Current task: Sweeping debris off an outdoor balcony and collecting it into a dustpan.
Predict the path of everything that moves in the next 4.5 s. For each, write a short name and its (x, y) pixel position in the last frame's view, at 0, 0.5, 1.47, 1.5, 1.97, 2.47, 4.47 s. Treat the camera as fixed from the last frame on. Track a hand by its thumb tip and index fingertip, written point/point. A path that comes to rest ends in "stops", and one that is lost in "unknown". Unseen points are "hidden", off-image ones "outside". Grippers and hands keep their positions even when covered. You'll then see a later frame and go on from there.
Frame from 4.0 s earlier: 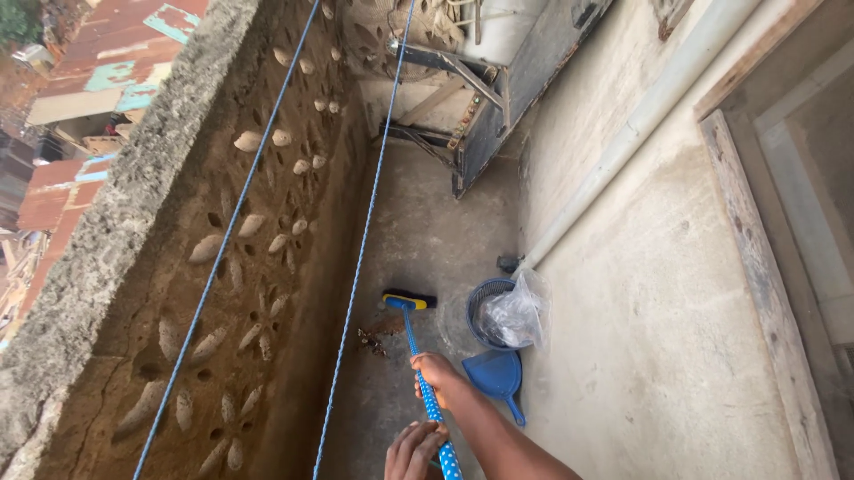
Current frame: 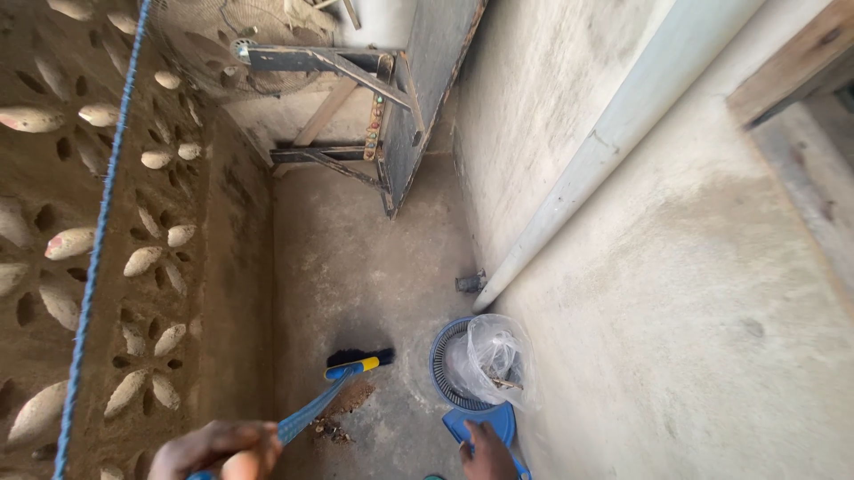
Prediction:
blue polka-dot broom: (302, 417) (407, 386) (422, 444) (429, 445) (508, 417) (500, 393) (447, 362)
left hand: (193, 479)/(195, 458) (405, 464)/(398, 437) outside/(456, 459) outside/(441, 458) outside/(370, 476) (392, 406)/(384, 395) (522, 420)/(517, 413)
right hand: (464, 444)/(467, 421) outside/(370, 452) outside outside/(456, 479) (456, 419)/(454, 413) (444, 415)/(441, 406) (443, 375)/(452, 372)

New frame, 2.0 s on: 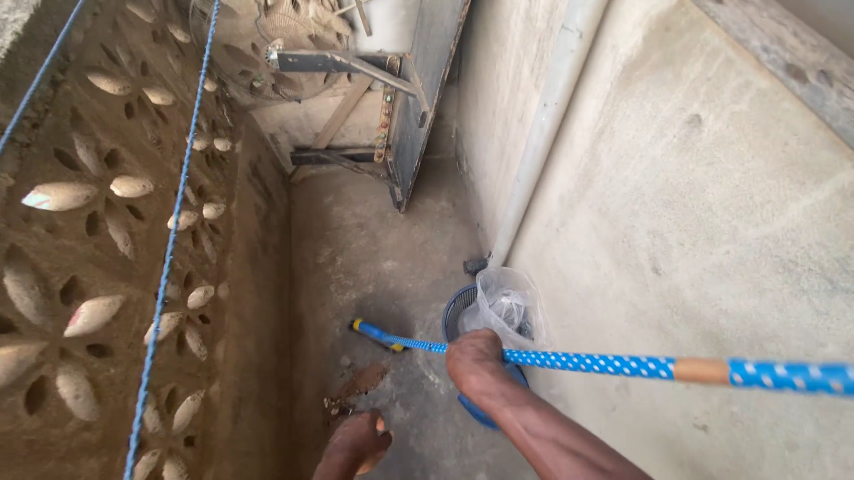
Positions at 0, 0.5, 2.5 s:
blue polka-dot broom: (514, 357) (506, 339) (451, 307)
left hand: (391, 433)/(380, 427) (401, 358)/(393, 351) (538, 401)/(532, 396)
right hand: (463, 360)/(461, 359) (451, 361)/(449, 356) (448, 320)/(457, 318)

